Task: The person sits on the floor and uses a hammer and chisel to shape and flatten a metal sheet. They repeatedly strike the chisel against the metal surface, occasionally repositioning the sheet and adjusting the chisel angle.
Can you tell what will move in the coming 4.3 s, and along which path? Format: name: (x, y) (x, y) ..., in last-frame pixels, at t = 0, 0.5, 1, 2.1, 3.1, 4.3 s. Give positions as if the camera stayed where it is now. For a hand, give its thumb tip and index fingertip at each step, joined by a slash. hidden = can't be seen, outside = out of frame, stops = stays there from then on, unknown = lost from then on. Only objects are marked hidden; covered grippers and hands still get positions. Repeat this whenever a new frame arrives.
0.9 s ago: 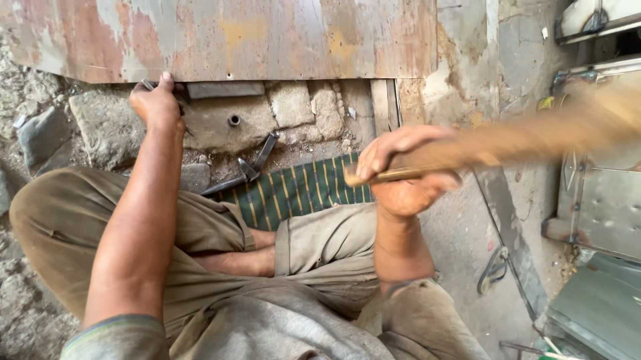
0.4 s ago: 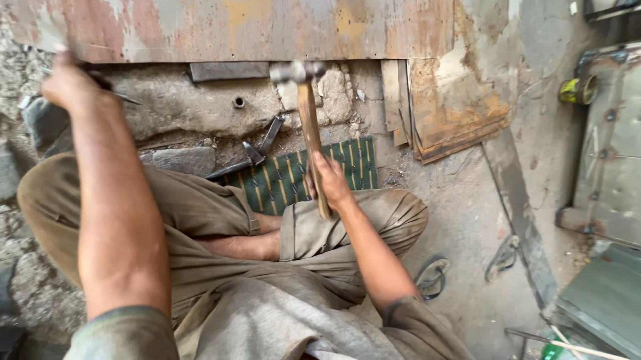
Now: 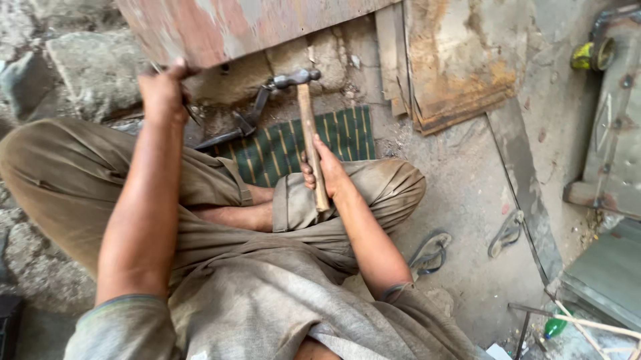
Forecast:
ball-peen hammer with wooden handle: (309, 126) (310, 130) (347, 103) (379, 62) (277, 76) (307, 168)
large metal sheet with worn reddish paint: (245, 22) (243, 36) (229, 30) (276, 12) outside (341, 10)
small steel chisel: (180, 98) (185, 71) (191, 43) (147, 22) outside hidden
left hand: (177, 59)/(169, 59) (164, 69)/(168, 69) (191, 30)/(178, 28) (180, 39)/(167, 41) outside (220, 67)/(230, 62)
right hand: (320, 137)/(307, 159) (317, 137)/(305, 159) (352, 157)/(329, 165) (368, 132)/(348, 128) (288, 101)/(290, 99) (389, 151)/(386, 142)

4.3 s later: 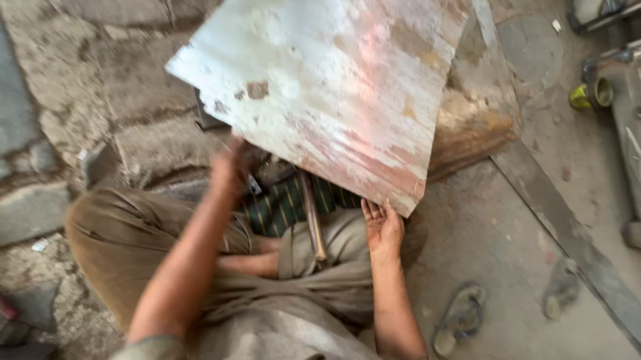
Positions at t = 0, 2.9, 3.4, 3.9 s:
ball-peen hammer with wooden handle: (311, 215) (264, 93) (266, 96) (276, 94)
right hand: (385, 195)/(382, 187) (265, 114)/(269, 85) (270, 118)/(275, 90) (280, 117)/(287, 90)

